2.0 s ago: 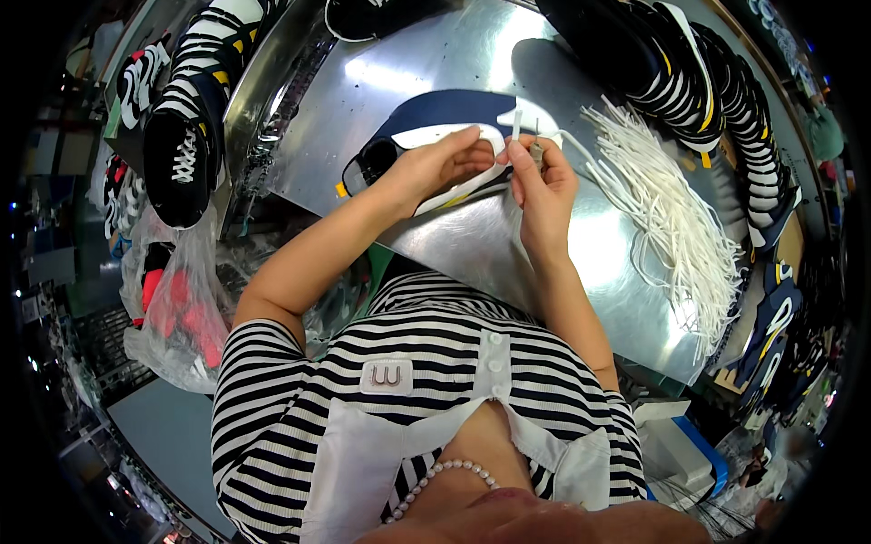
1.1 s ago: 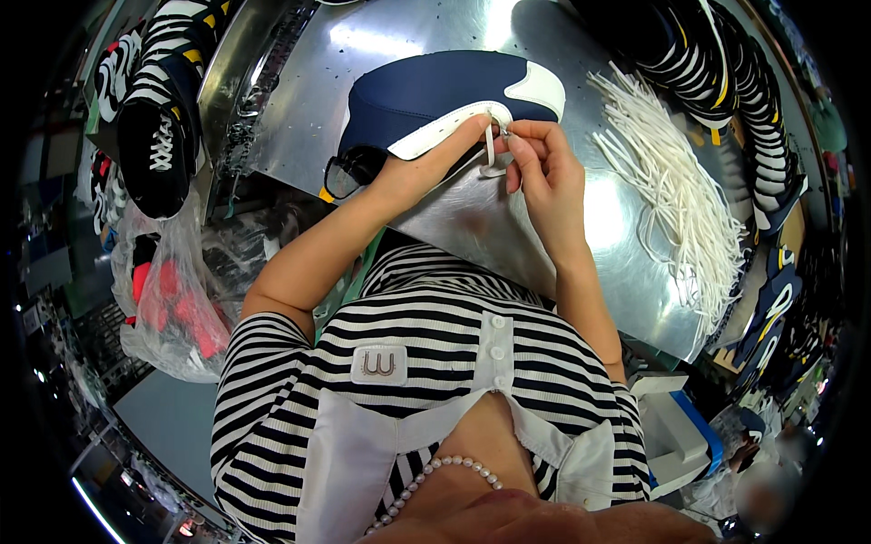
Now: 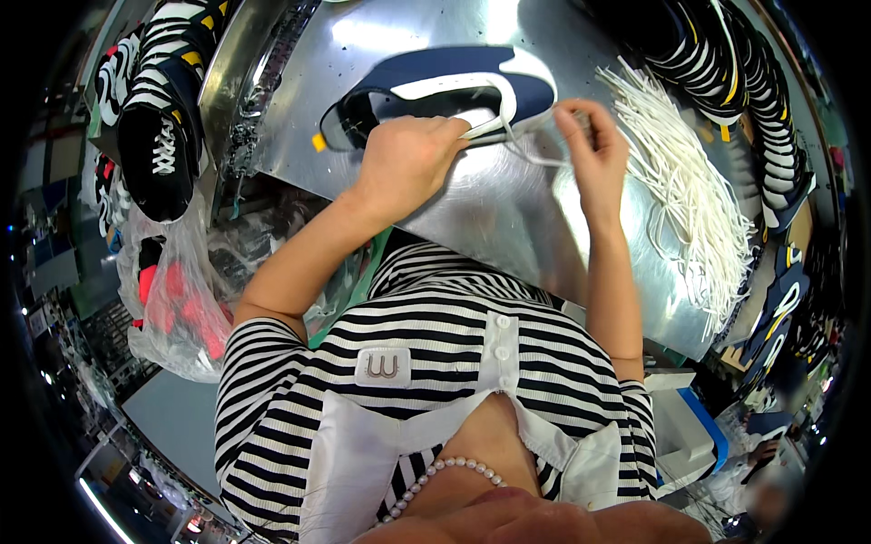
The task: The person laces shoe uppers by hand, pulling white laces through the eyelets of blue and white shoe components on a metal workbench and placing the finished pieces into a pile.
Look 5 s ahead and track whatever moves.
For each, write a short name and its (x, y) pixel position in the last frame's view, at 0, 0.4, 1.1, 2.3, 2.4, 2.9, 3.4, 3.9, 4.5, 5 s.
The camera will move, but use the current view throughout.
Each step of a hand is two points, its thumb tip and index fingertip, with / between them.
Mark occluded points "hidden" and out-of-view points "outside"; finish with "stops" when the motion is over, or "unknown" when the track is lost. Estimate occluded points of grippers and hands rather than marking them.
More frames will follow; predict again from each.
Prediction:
navy and white shoe upper: (442, 98) (471, 9) (467, 10) (501, 125) (499, 124) (501, 118) (502, 117) (508, 115) (498, 110) (494, 124)
white shoelace: (524, 147) (554, 90) (547, 144) (558, 197) (567, 165) (564, 116) (541, 117) (546, 140) (522, 221) (520, 222)
small lacing hook tool: (564, 88) (591, 64) hidden (605, 195) (593, 165) (591, 124) (547, 161) (577, 158) (613, 156) (602, 160)
left hand: (460, 150)/(459, 128) (479, 92)/(496, 71) (469, 91)/(483, 78) (510, 158)/(512, 139) (507, 157)/(507, 137) (541, 145)/(524, 136) (530, 140)/(515, 128) (499, 156)/(523, 147) (530, 163)/(513, 166) (516, 146)/(519, 141)
right hand: (556, 110)/(557, 102) (589, 69)/(536, 65) (560, 155)/(544, 164) (581, 180)/(579, 166) (564, 148)/(562, 136) (573, 118)/(581, 107) (550, 170)/(557, 170) (557, 197)/(566, 183) (568, 151)/(606, 130) (570, 150)/(590, 139)

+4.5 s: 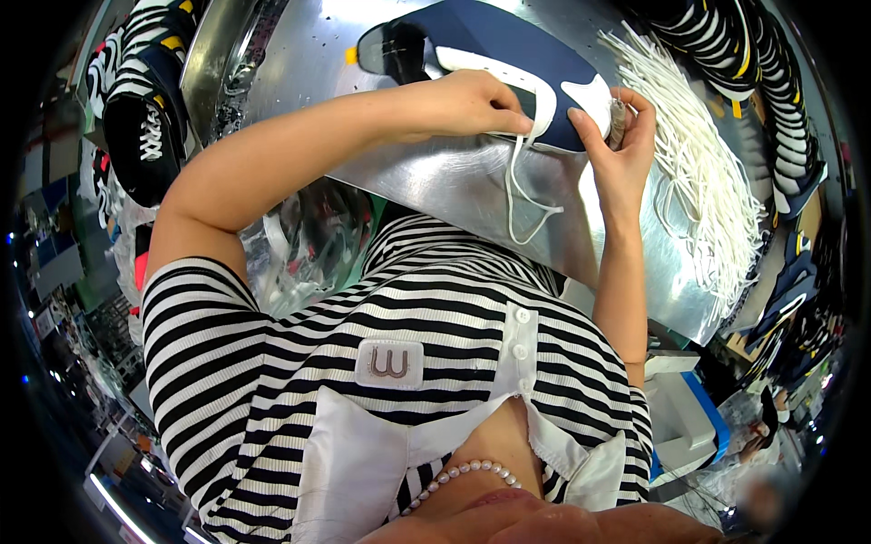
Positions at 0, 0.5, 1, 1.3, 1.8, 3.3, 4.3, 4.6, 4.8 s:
navy and white shoe upper: (490, 71) (487, 87) (552, 101) (569, 116) (548, 74) (552, 117) (539, 130) stops
white shoelace: (520, 190) (518, 192) (469, 40) (469, 32) (616, 190) (583, 215) (593, 180) (571, 156) (569, 155)
small lacing hook tool: (618, 122) (607, 127) (659, 155) (651, 154) (632, 152) hidden hidden (564, 179) (559, 180)
left hand: (527, 129)/(510, 132) (512, 111)/(515, 106) outside outside (624, 130)/(624, 125) (570, 145)/(557, 154) (517, 171)/(520, 161) (543, 163)/(532, 143) (537, 163)/(533, 139)
right hand: (569, 116)/(610, 95) (570, 116)/(593, 105) (635, 140)/(644, 131) (643, 151)/(648, 143) (609, 147)/(605, 137) (584, 143)/(586, 144) (620, 114)/(611, 104) (565, 188)/(569, 181) (563, 187)/(565, 183)

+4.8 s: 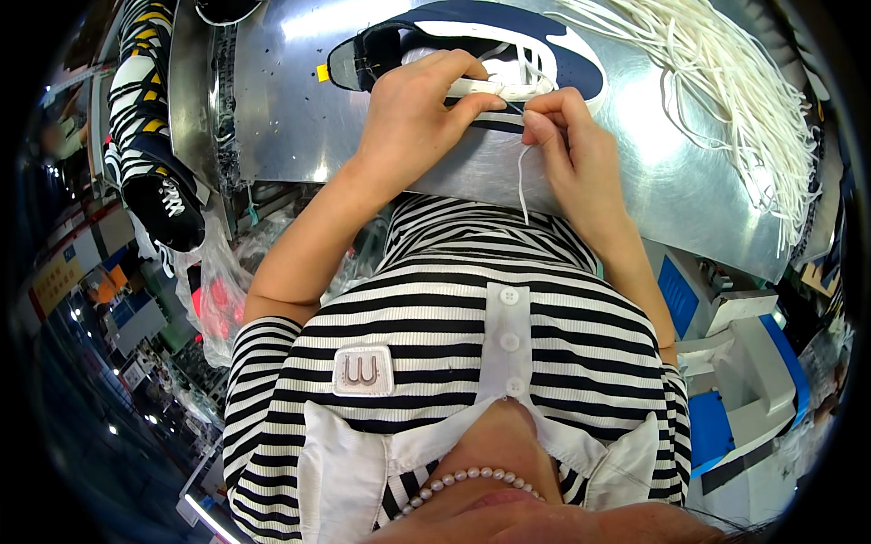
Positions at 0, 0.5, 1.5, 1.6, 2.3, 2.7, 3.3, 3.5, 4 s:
navy and white shoe upper: (470, 65) (470, 73) (436, 92) (434, 91) (437, 87) (439, 72) (452, 82) (456, 84) (448, 5)
white shoelace: (524, 82) (521, 98) (505, 113) (504, 111) (497, 107) (486, 108) (491, 92) (495, 92) (512, 22)
small lacing hook tool: (523, 113) (517, 93) (504, 53) (510, 51) (516, 85) (539, 86) (569, 90) (587, 86) hidden
left hand: (490, 104)/(474, 80) (500, 122)/(490, 95) (482, 96)/(452, 54) (482, 89)/(455, 58) (471, 90)/(452, 52) (470, 100)/(465, 53) (428, 65)/(441, 36) (482, 139)/(470, 88) (493, 58)/(485, 50)
right hand: (528, 119)/(533, 114) (517, 107)/(541, 99) (478, 76)/(479, 75) (479, 71)/(481, 62) (509, 88)/(521, 68) (471, 76)/(485, 54) (541, 101)/(563, 87) (551, 79)/(565, 72) (557, 95)/(556, 89)

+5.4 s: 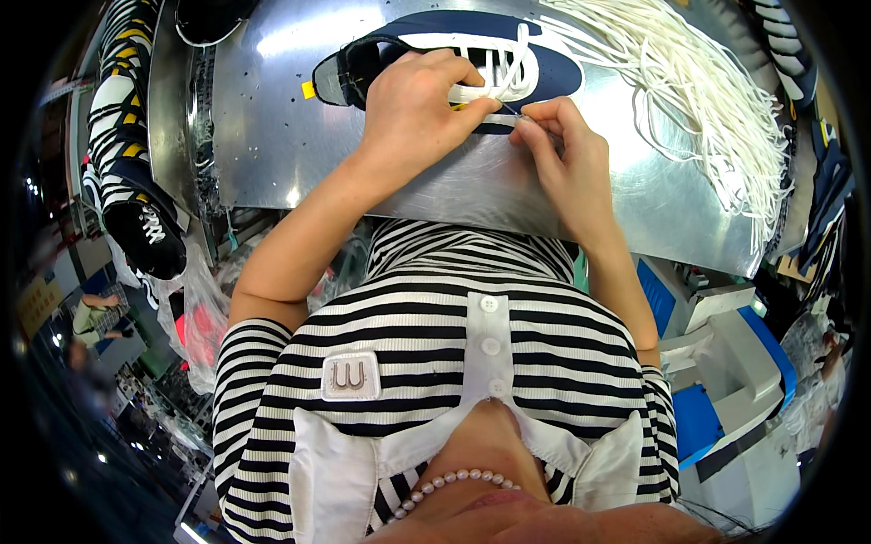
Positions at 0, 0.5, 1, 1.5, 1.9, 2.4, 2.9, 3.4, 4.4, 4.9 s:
navy and white shoe upper: (452, 65) (448, 75) (427, 85) (447, 88) (425, 97) (418, 92) (419, 104) (426, 93) (430, 84) (431, 84)
white shoelace: (506, 71) (498, 94) (481, 142) (524, 74) (472, 100) (479, 105) (460, 122) (469, 106) (462, 86) (453, 103)
small lacing hook tool: (519, 116) (500, 104) (480, 91) (490, 70) (499, 54) (505, 88) (519, 82) (535, 77) (537, 139) hidden
left hand: (490, 105)/(468, 85) (473, 124)/(467, 114) (456, 129)/(461, 122) (466, 136)/(474, 108) (461, 81)/(427, 50) (458, 88)/(436, 60) (440, 106)/(438, 68) (457, 100)/(453, 58) (425, 105)/(422, 58) (434, 73)/(419, 29)
right hand: (523, 128)/(531, 123) (531, 131)/(545, 117) (495, 107)/(484, 86) outside (477, 64)/(475, 61) (498, 89)/(504, 80) (459, 92)/(472, 76) (509, 79)/(513, 64) (495, 138)/(491, 132) (443, 160)/(444, 164)

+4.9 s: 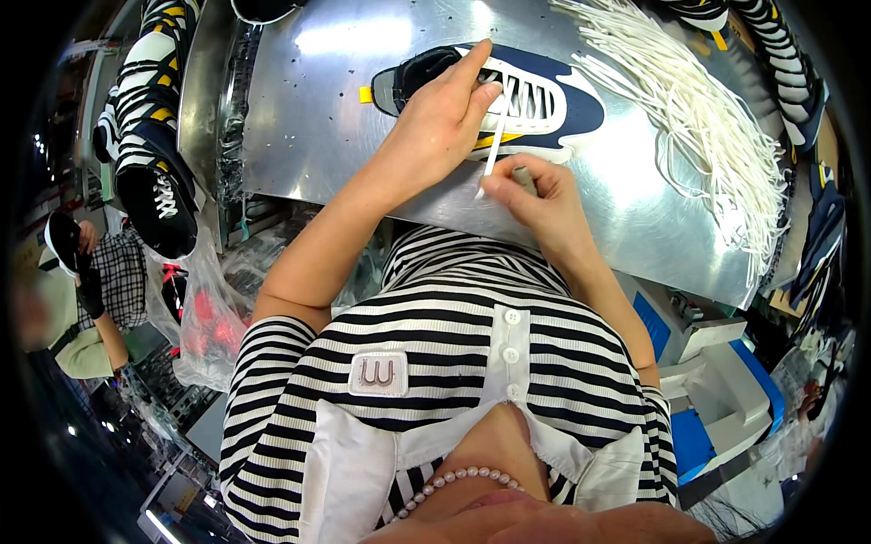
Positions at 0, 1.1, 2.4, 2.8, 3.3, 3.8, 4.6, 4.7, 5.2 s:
navy and white shoe upper: (490, 102) (479, 94) (468, 117) (250, 36) outside stops
white shoelace: (504, 122) (524, 100) (519, 99) (252, 63) outside stops
small lacing hook tool: hidden (525, 135) hidden hidden (609, 107) stops
clear plastic bag of red and black shoe uppers: (197, 313) (197, 313) (197, 313) (197, 313) (197, 313) (197, 313) (197, 313) (197, 313) (211, 332)
left hand: (496, 92)/(483, 49) (504, 135)/(498, 113) (418, 151)/(432, 130) outside (358, 41)/(339, 16) (337, 234)/(329, 226) (290, 247)/(279, 229) (261, 269)/(232, 258) (241, 298)/(226, 306)
right hand: (490, 173)/(490, 178) (528, 146)/(535, 151) (568, 86)/(559, 77) (596, 109)/(596, 93) (610, 98)/(574, 36) unknown

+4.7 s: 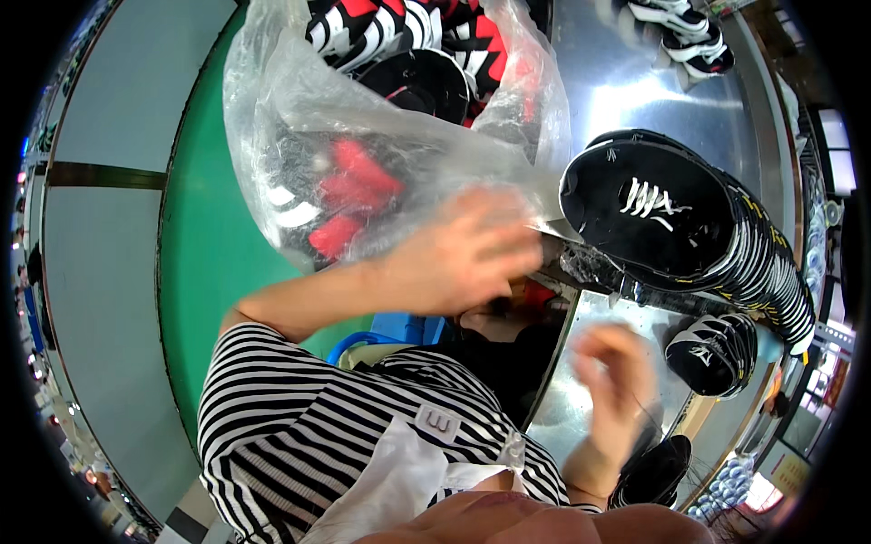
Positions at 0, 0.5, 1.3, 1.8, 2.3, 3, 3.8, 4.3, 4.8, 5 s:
small lacing hook tool: (559, 501) (559, 501) (559, 501) (559, 501) (559, 501) (562, 497) (539, 539) (566, 491) hidden hidden
navy and white shoe upper: (660, 466) (660, 466) (660, 466) (660, 466) (660, 466) (660, 466) (661, 442) (665, 459) (569, 469) (569, 471)
clear plastic bag of red and black shoe uppers: (388, 143) (382, 137) (380, 112) (366, 136) (457, 225) stops
left hand: (488, 290)/(520, 258) (406, 156)/(395, 121) (406, 163)/(391, 124) (444, 212)/(452, 177) (607, 388)/(660, 372) (646, 500)/(638, 530) (618, 487)/(635, 470) (650, 484)/(649, 472) (597, 440)/(592, 440) (597, 435)/(629, 427)
right hand: (573, 359)/(588, 327) (477, 290)/(487, 239) (519, 323)/(523, 298) (519, 365)/(525, 348) (530, 426)/(537, 417) (546, 504)/(559, 507) (543, 531)/(545, 529) (562, 488)/(568, 488) (566, 487)/(576, 484) (590, 500)/(596, 498)

